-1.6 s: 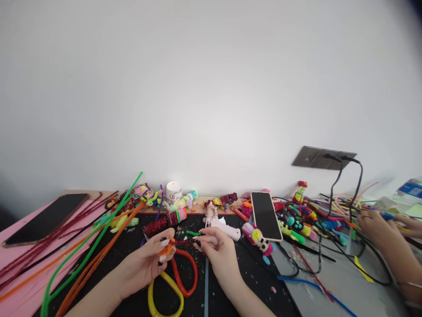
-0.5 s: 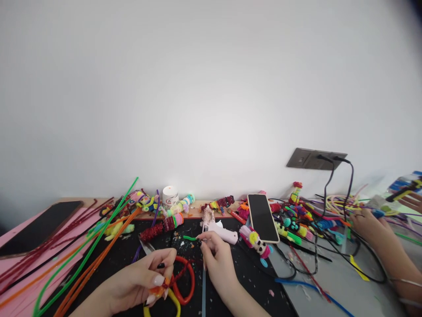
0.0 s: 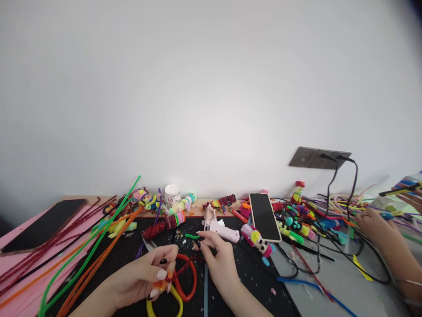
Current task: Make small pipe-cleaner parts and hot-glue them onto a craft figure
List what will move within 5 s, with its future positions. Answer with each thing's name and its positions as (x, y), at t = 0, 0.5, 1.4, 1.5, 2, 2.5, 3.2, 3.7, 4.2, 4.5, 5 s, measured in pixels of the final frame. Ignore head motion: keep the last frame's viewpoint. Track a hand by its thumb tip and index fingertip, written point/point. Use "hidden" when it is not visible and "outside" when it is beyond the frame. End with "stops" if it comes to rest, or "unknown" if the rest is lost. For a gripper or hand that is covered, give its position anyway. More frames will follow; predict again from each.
small orange pipe-cleaner figure: (162, 284) (166, 264) (177, 262) (177, 261) (182, 261) (187, 267) (187, 274) (185, 266) (184, 264) (183, 263) (182, 261)
dark red glitter pipe cleaner: (182, 269) (187, 253) (190, 256) (190, 256) (190, 259) hidden hidden hidden (212, 239) hidden hidden
left hand: (168, 274)/(166, 266) (172, 255)/(167, 253) (182, 254)/(171, 251) (182, 252)/(170, 250) (185, 260)/(169, 253) (186, 270)/(170, 263) (187, 278)/(172, 266) (187, 265)/(171, 259) (186, 261)/(171, 256) stops
right hand: (202, 243)/(196, 235) (203, 246)/(195, 242) (197, 252)/(186, 245) (198, 252)/(186, 244) (197, 253)/(185, 250) (197, 252)/(186, 256) (196, 252)/(187, 258) (195, 252)/(187, 261) (195, 254)/(186, 256) (195, 253)/(186, 256) (196, 252)/(187, 252)

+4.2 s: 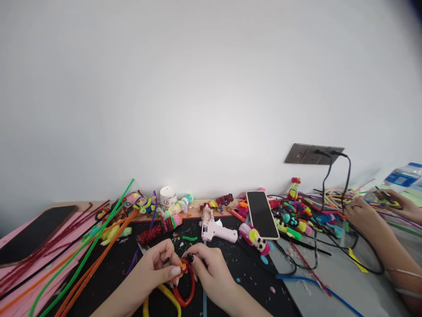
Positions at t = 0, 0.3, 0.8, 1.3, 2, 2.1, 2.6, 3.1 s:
small orange pipe-cleaner figure: (181, 269) (181, 268) (180, 266) (178, 265) (178, 275) (178, 279) (174, 291) (175, 307)
left hand: (183, 265)/(168, 261) (184, 266)/(169, 261) (183, 264)/(167, 260) (182, 263)/(167, 260) (182, 268)/(172, 263) (183, 274)/(174, 265) (178, 282)/(185, 266) (181, 296)/(190, 277)
right hand: (193, 257)/(183, 260) (193, 256)/(183, 259) (194, 255)/(185, 255) (193, 257)/(185, 257) (191, 259)/(187, 264) (191, 261)/(186, 265) (190, 270)/(184, 272) (186, 277)/(179, 280)

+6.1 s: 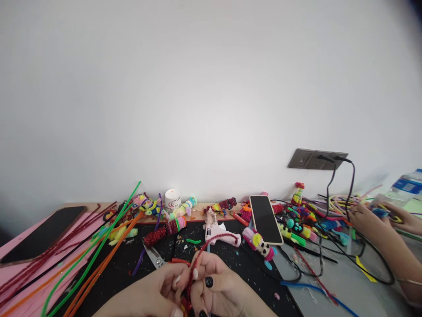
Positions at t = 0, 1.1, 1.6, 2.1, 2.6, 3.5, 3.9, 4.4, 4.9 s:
small orange pipe-cleaner figure: hidden (188, 267) (189, 272) (185, 267) (184, 262) (191, 267) (187, 279) (184, 289) (183, 289)
dark red glitter pipe cleaner: hidden (209, 232) (210, 232) (221, 244) (226, 254) (204, 230) (209, 221) (212, 221) (212, 222)
right hand: (206, 282)/(195, 274) (197, 255)/(199, 257) (199, 251)/(200, 257) (199, 266)/(193, 265) (200, 264)/(194, 257) (193, 259)/(195, 270) (190, 260)/(195, 273) (189, 271)/(192, 276) (189, 273)/(190, 273)

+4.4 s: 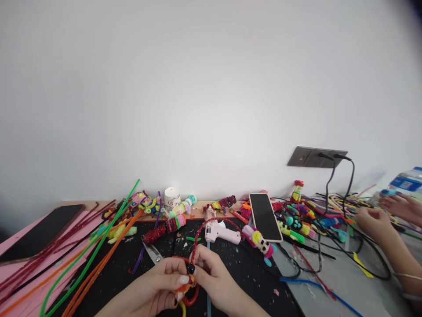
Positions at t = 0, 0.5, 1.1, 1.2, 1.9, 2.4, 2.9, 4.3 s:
small orange pipe-cleaner figure: (184, 286) (183, 286) (187, 265) (187, 263) (180, 253) (180, 253) (183, 253) (180, 261)
dark red glitter pipe cleaner: (212, 219) (212, 220) (225, 249) (229, 257) (230, 267) (229, 258) (227, 251) (225, 253)
left hand: (191, 277)/(185, 278) (190, 278)/(183, 278) (190, 269)/(183, 279) (189, 267)/(184, 279) (184, 252)/(177, 256) (181, 249)/(174, 251) (180, 252)/(175, 246) (183, 255)/(179, 252)
right hand: (189, 269)/(192, 273) (189, 271)/(190, 270) (195, 263)/(191, 268) (196, 262)/(191, 270) (193, 270)/(183, 269) (191, 259)/(190, 263) (193, 252)/(193, 260) (190, 253)/(194, 260)

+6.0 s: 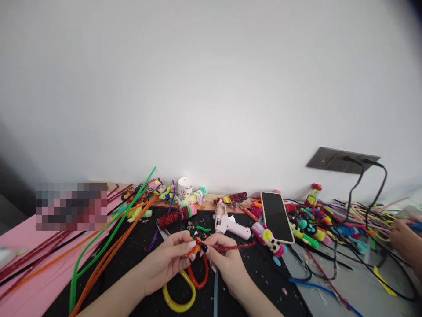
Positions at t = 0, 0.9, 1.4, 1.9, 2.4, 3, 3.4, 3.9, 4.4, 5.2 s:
small orange pipe-cleaner figure: (193, 249) (193, 250) (196, 249) (196, 251) (196, 252) (196, 253) (202, 271) outside (196, 251) (198, 245)
dark red glitter pipe cleaner: (236, 247) (236, 247) (237, 245) (238, 246) (238, 246) (239, 241) (231, 238) (221, 247) (274, 249) (269, 236)
left hand: (197, 243)/(189, 243) (197, 243)/(189, 245) (199, 241)/(198, 235) (200, 243)/(200, 242) (199, 246)/(202, 243) (199, 247)/(196, 244) (203, 276)/(198, 269) outside/(196, 312) (200, 257)/(204, 252) (197, 239)/(201, 234)
right hand: (202, 245)/(203, 251) (204, 244)/(203, 249) (206, 241)/(206, 245) (206, 242)/(205, 246) (205, 242)/(205, 246) (207, 242)/(207, 246) (205, 252)/(207, 253) (206, 299)/(200, 294) (208, 238)/(205, 239) (209, 239)/(209, 238)

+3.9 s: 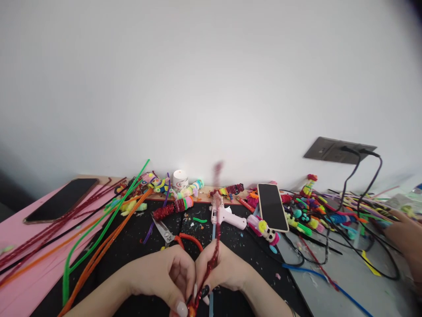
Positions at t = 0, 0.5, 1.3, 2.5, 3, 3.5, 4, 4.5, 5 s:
small orange pipe-cleaner figure: (191, 310) (193, 242) (194, 236) (189, 242) (185, 237) (181, 230) (187, 235) (187, 237) (190, 224)
dark red glitter pipe cleaner: (217, 238) (271, 238) (266, 226) (267, 253) (210, 278) (189, 269) (201, 280) (194, 242) (198, 233)
left hand: (188, 314)/(191, 300) (196, 248)/(201, 243) (193, 231)/(198, 226) (192, 239)/(179, 253) (189, 233)/(177, 249) (186, 224)/(175, 245) (189, 223)/(177, 249) (190, 224)/(178, 250) (187, 224)/(195, 219)
right hand: (202, 288)/(197, 283) (205, 229)/(201, 230) (206, 230)/(205, 229) (206, 235)/(203, 235) (191, 254)/(186, 258) (194, 262)/(178, 255) (195, 252)/(190, 251) (199, 246)/(193, 245) (205, 235)/(198, 234)

